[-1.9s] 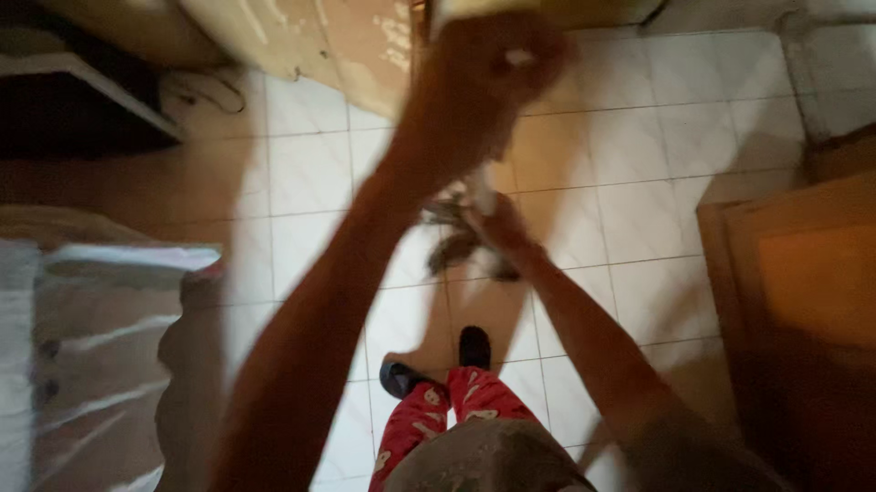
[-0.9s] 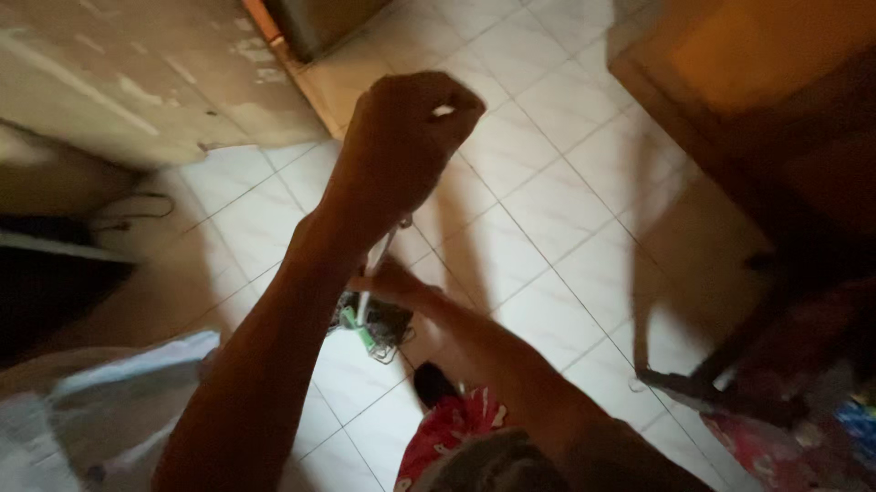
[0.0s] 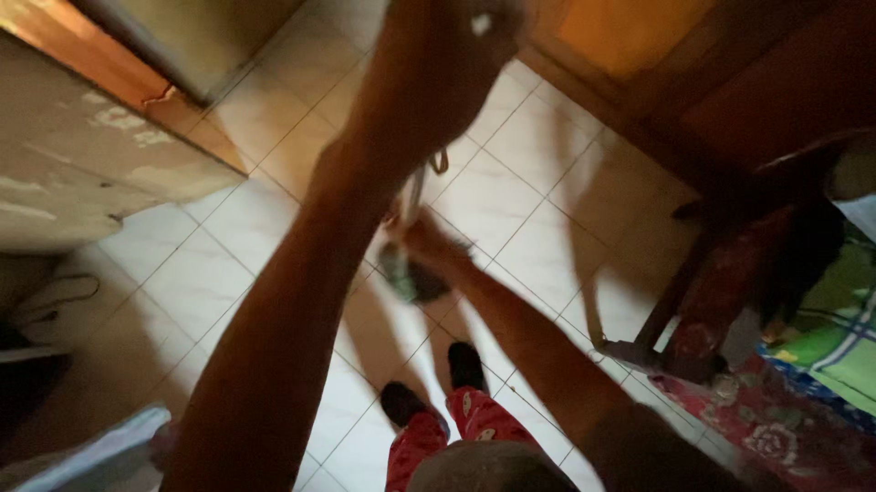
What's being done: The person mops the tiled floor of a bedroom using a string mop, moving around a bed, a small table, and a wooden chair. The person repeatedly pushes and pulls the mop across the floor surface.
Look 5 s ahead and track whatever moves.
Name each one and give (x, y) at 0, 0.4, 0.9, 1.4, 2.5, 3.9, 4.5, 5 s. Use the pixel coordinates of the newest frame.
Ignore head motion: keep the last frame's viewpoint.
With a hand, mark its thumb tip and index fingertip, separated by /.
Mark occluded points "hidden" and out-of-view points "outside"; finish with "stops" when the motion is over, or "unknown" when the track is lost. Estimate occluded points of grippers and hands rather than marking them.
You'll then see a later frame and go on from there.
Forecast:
string mop with white handle: (407, 243) (464, 230) (535, 187) (391, 253) outside outside outside outside
left hand: (536, 30)/(539, 29) (633, 8)/(641, 10) (502, 117)/(517, 111) (557, 262)/(558, 268) outside outside outside outside
right hand: (412, 217)/(410, 198) (434, 206)/(431, 188) (501, 188)/(509, 174) (400, 238)/(412, 227) outside outside outside outside

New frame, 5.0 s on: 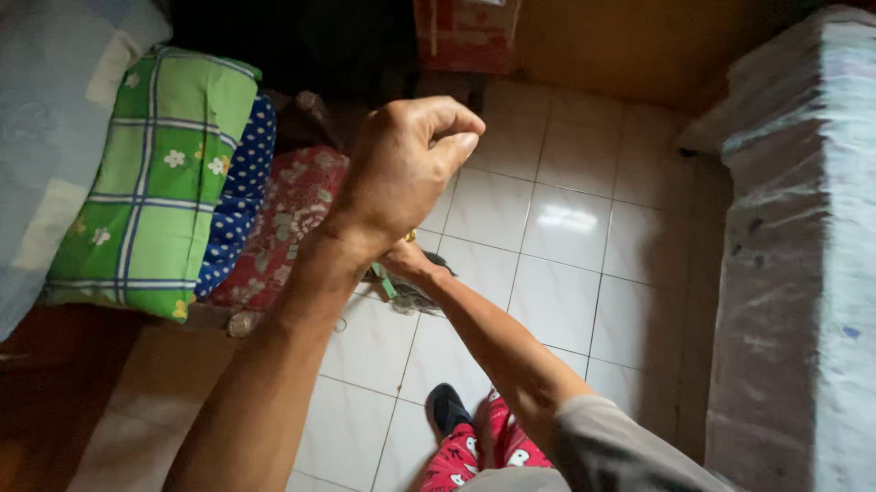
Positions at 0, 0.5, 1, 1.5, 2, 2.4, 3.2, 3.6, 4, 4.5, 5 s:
string mop with white handle: (391, 277) (572, 255) (510, 242) (553, 225) (619, 226) (488, 186) (650, 196) (537, 142) (529, 130) (636, 185) (497, 193)
left hand: (477, 129)/(484, 124) (665, 119)/(678, 106) (558, 115)/(566, 111) (666, 88)/(674, 72) (679, 113)/(686, 112) (556, 50)/(560, 49) (694, 99)/(706, 95) (590, 20)/(598, 19) (626, 7)/outside (656, 98)/(664, 97) (618, 67)/(623, 66)
right hand: (363, 236)/(364, 212) (545, 240)/(543, 238) (465, 240)/(461, 229) (520, 231)/(511, 220) (599, 240)/(595, 224) (453, 205)/(444, 188) (621, 215)/(617, 207) (498, 170)/(497, 162) (495, 162)/(485, 159) (608, 202)/(605, 194) (454, 206)/(448, 181)

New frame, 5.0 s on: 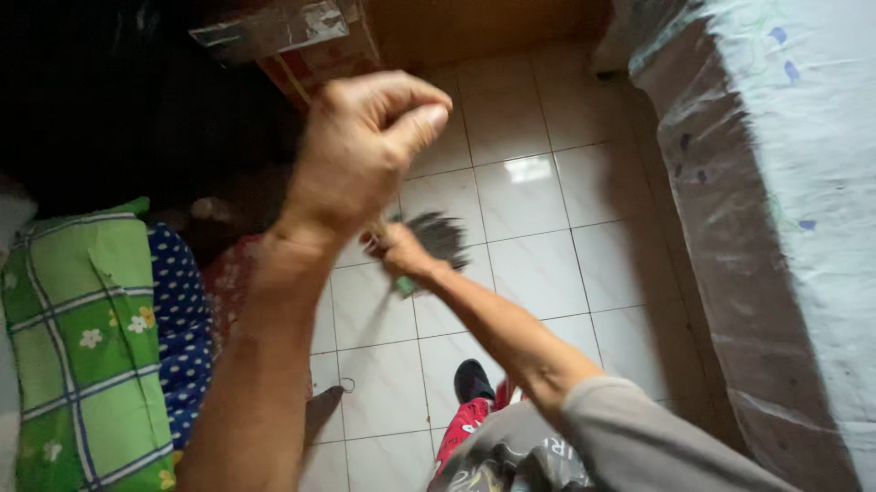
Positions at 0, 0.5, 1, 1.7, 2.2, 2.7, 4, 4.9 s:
string mop with white handle: (394, 249) (524, 277) (541, 312) (447, 393) (599, 417) outside outside outside
left hand: (438, 109)/(448, 101) (628, 188)/(642, 163) (503, 255)/(519, 247) (506, 391)/(524, 358) (608, 423)/(628, 410) outside outside outside
right hand: (376, 248)/(359, 223) (507, 259)/(503, 249) (520, 289)/(512, 282) (434, 346)/(417, 334) (566, 358)/(566, 348) (312, 421)/(303, 410) outside/(372, 490) outside

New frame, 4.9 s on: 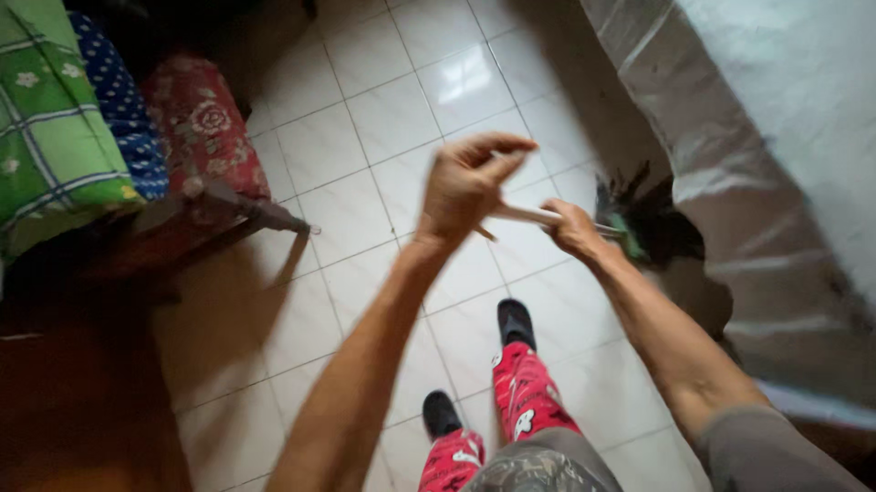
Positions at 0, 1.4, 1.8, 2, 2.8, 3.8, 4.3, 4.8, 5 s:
string mop with white handle: (564, 221) (585, 323) (458, 380) (489, 351) outside (251, 435) (234, 465) outside outside
left hand: (518, 155)/(529, 147) (619, 254)/(626, 243) (526, 317)/(527, 298) (498, 311)/(506, 292) outside outside/(41, 479) outside outside outside
right hand: (542, 222)/(539, 213) (544, 300)/(537, 303) (428, 348)/(419, 343) (484, 314)/(477, 308) (215, 482)/(204, 472) (271, 418)/(259, 409) (258, 427)/(236, 422) (238, 478)/(219, 472) outside

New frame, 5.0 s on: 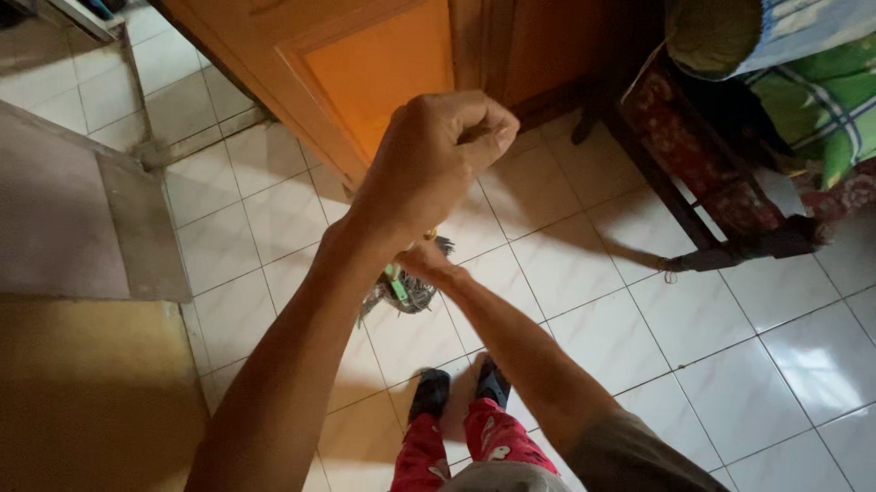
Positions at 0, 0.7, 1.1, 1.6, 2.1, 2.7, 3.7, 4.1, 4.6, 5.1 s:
string mop with white handle: (394, 273) (537, 248) (425, 271) (541, 309) (532, 313) (536, 299) (588, 366) outside outside outside
left hand: (514, 123)/(510, 138) (565, 174)/(576, 172) (511, 181)/(515, 178) (676, 256)/(685, 256) (555, 232)/(561, 235) (677, 254)/(686, 254) outside/(870, 480) outside outside outside
right hand: (379, 247)/(378, 236) (517, 241)/(517, 225) (402, 254)/(406, 240) (555, 284)/(554, 275) (516, 298)/(520, 288) (520, 291)/(524, 283) (539, 311)/(545, 298) outside (651, 467)/(656, 463) outside

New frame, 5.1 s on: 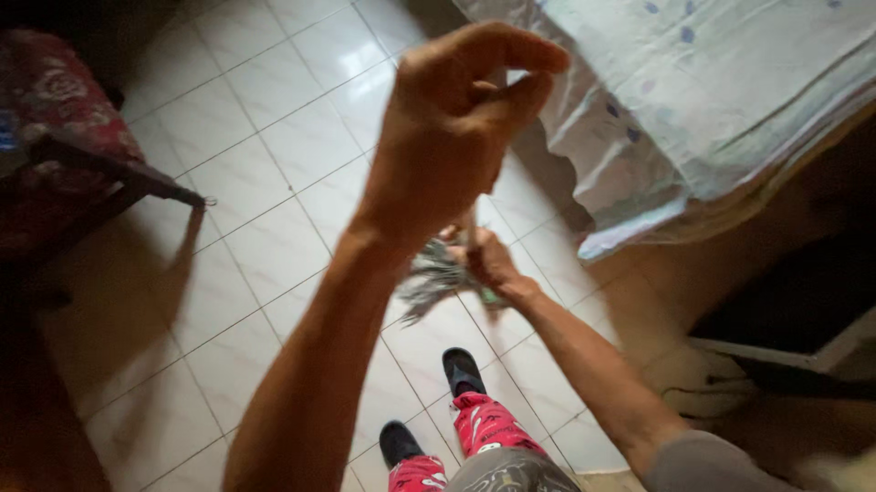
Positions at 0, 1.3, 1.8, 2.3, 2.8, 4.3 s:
string mop with white handle: (468, 257) (482, 271) (541, 246) (380, 308) (526, 310) outside
wooden door with peeling paint: hidden (788, 450) (788, 450) (788, 450) (788, 450) outside
left hand: (539, 95)/(557, 75) (632, 120)/(644, 110) (613, 140)/(623, 132) (512, 165)/(517, 159) (603, 224)/(617, 217) outside
right hand: (450, 253)/(450, 246) (477, 247)/(465, 250) (522, 242)/(516, 233) (360, 270)/(356, 257) (523, 293)/(530, 282) (642, 468)/(698, 469)

